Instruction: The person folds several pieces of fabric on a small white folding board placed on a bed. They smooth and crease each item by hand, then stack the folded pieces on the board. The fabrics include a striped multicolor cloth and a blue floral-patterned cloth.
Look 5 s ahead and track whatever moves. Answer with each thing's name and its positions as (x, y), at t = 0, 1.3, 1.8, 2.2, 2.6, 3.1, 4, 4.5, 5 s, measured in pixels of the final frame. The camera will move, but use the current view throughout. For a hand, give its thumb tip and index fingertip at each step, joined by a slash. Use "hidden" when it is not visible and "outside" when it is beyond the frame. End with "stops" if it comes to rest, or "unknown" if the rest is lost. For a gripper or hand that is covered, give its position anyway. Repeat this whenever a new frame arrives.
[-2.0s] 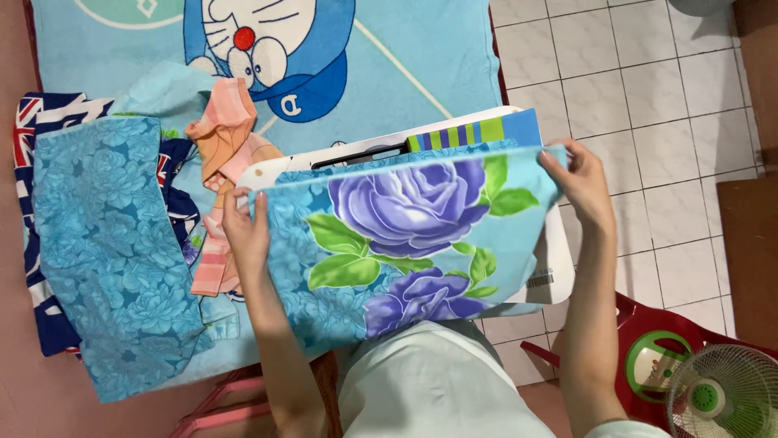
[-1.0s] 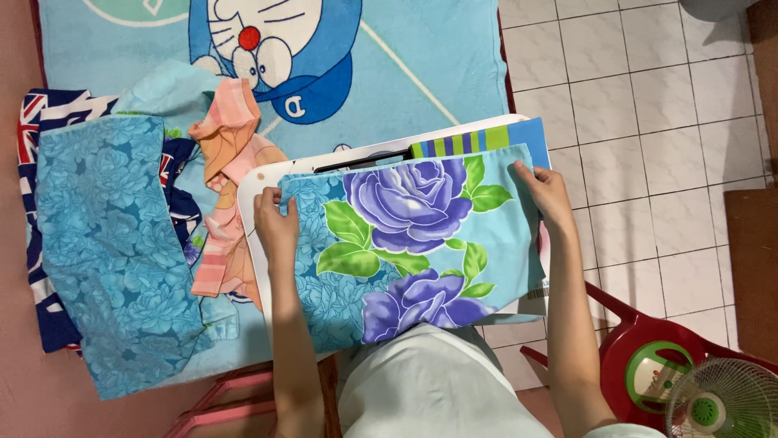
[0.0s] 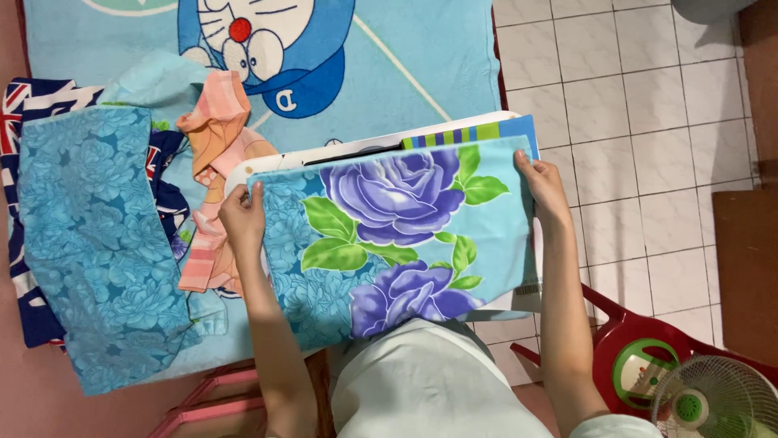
left hand: (257, 186)/(260, 198) (482, 180)/(494, 153) (484, 181)/(494, 152) (478, 194)/(482, 166) (328, 327)/(322, 326) (284, 339)/(272, 335) (282, 331)/(274, 338) (271, 297)/(252, 293) (265, 225)/(260, 229)
right hand: (517, 151)/(513, 168) (513, 268)/(527, 281) (524, 308)/(519, 311) (530, 301)/(524, 307) (525, 292)/(521, 297) (525, 291)/(519, 299) (529, 287)/(540, 280) (514, 275)/(526, 254) (524, 214)/(522, 200)

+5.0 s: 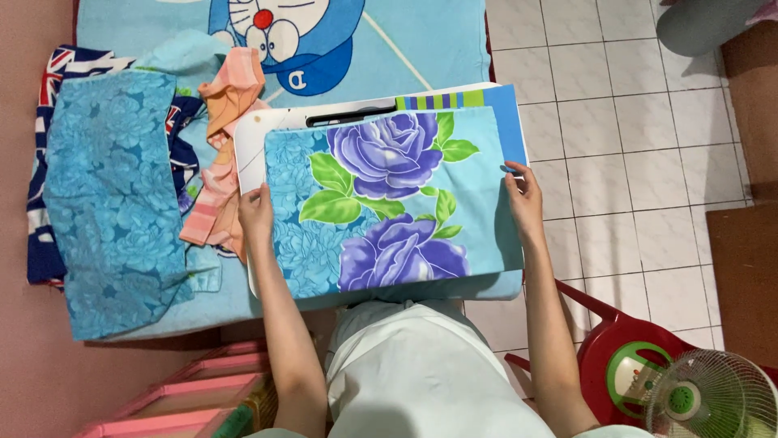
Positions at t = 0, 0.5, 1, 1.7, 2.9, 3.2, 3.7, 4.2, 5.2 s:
light blue cloth with purple roses: (389, 203) (386, 197) (383, 181) (386, 176) (384, 181) (379, 184) (382, 191) (384, 199) (384, 210)
left hand: (267, 184)/(262, 190) (263, 174)/(264, 185) (268, 128)/(268, 134) (264, 136)/(257, 127) (265, 136)/(254, 136) (262, 157)/(263, 169) (270, 198)/(267, 211) (271, 241)/(268, 254) (278, 290)/(275, 279)
right hand: (506, 177)/(505, 164) (504, 161)/(507, 150) (483, 117)/(474, 104) (484, 112)/(491, 92) (488, 104)/(497, 98) (488, 127)/(503, 144) (502, 172)/(512, 176) (506, 211)/(514, 211) (504, 254)/(502, 235)

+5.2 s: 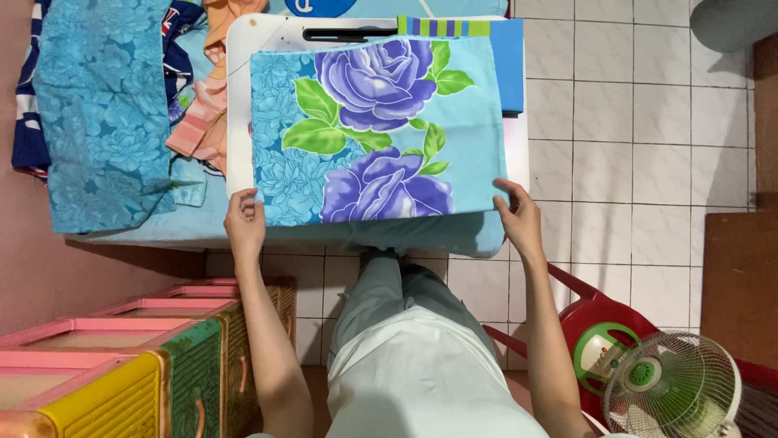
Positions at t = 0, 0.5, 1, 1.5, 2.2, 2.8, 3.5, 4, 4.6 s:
light blue cloth with purple roses: (378, 134) (383, 137) (389, 139) (389, 142) (377, 150) (375, 67) (383, 119) (387, 124) (385, 131)
left hand: (258, 203)/(256, 191) (260, 141)/(253, 140) (272, 105)/(273, 121) (273, 112)/(277, 127) (240, 93)/(236, 109) (217, 61)/(209, 71) (267, 138)/(280, 125) (276, 144)/(280, 118) (271, 151)/(276, 132)
right hand: (495, 200)/(497, 181) (495, 147)/(511, 129) (505, 103)/(515, 97) (498, 77)/(506, 95) (515, 119)/(520, 107) (534, 74)/(525, 58) (500, 136)/(490, 105) (505, 140)/(497, 106) (505, 143)/(501, 107)

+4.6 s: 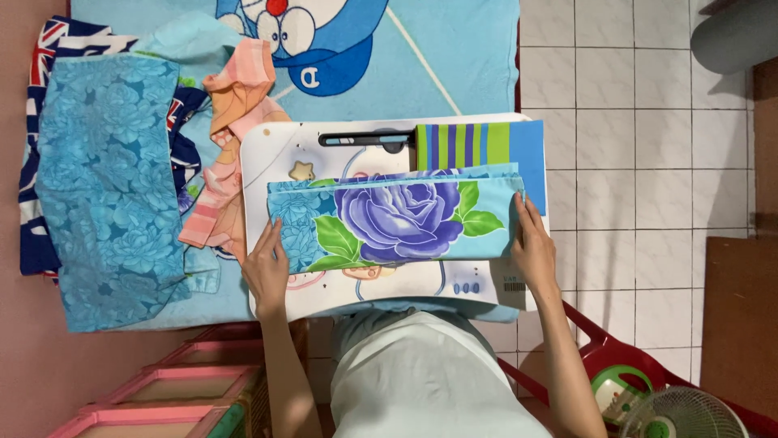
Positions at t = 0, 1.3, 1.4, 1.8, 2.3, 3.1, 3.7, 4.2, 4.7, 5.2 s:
light blue cloth with purple roses: (394, 219) (385, 283) (385, 285) (388, 284) (389, 287) (385, 284) (380, 284) stops
left hand: (276, 240)/(280, 220) (265, 288)/(271, 271) (265, 288)/(271, 270) (266, 291)/(272, 271) (265, 293)/(271, 273) (266, 294)/(271, 272) (287, 278)/(283, 261) (306, 264)/(290, 240) (357, 285)/(345, 259) (307, 267)/(287, 244)
right hand: (520, 231)/(515, 195) (507, 299)/(504, 264) (506, 298)/(503, 263) (507, 301)/(503, 267) (508, 303)/(506, 272) (479, 270)/(485, 249) (367, 274)/(365, 246) (368, 276)/(360, 250) stops

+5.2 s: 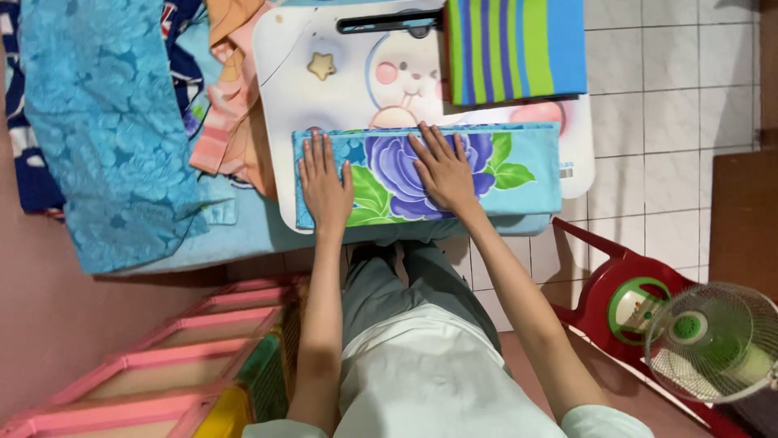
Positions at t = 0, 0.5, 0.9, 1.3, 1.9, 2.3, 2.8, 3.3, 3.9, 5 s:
light blue cloth with purple roses: (428, 175) (442, 171) (444, 169) (449, 169) (448, 170) (448, 169) (442, 170) (437, 166) (442, 168) (435, 180)
left hand: (348, 163)/(326, 135) (430, 165)/(431, 133) (440, 164)/(440, 132) (444, 165)/(440, 133) (444, 166)/(439, 133) (445, 165)/(439, 134) (449, 168)/(443, 133) (469, 209)/(507, 197) (439, 167)/(439, 134) (437, 172)/(437, 139)
right hand: (414, 161)/(407, 134) (505, 167)/(510, 147) (563, 200)/(574, 198) (572, 189)/(576, 186) (565, 186)/(575, 185) (563, 182)/(575, 154) (564, 190)/(560, 164) (568, 190)/(562, 155) (470, 165)/(471, 137) (455, 163)/(460, 134)

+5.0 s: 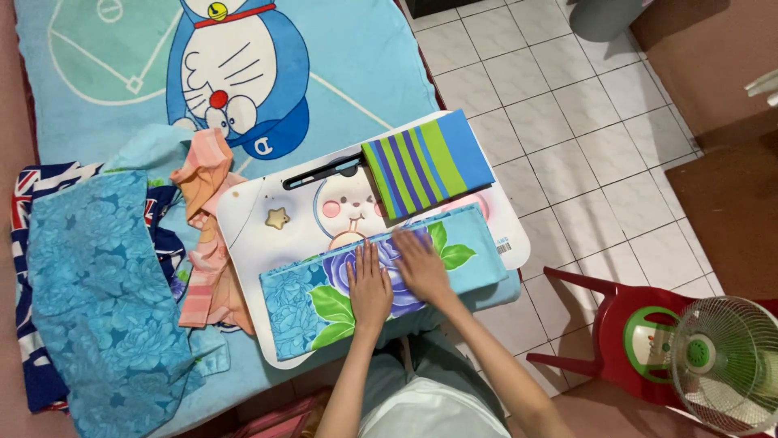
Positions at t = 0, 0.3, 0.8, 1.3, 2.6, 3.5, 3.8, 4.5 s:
light blue cloth with purple roses: (384, 279) (384, 281) (374, 283) (374, 282) (366, 280) (364, 290) (339, 310) (333, 289)
left hand: (384, 270)/(374, 245) (385, 272)/(373, 247) (381, 270)/(368, 246) (383, 268)/(370, 243) (364, 261)/(356, 238) (385, 308)/(381, 283) (357, 335)/(361, 323) (280, 321)/(295, 320)
right hand: (395, 260)/(391, 234) (446, 237)/(451, 211) (426, 249)/(424, 224) (439, 245)/(438, 221) (458, 246)/(450, 206) (426, 259)/(418, 208) (367, 289)/(351, 230) (295, 322)/(273, 285)

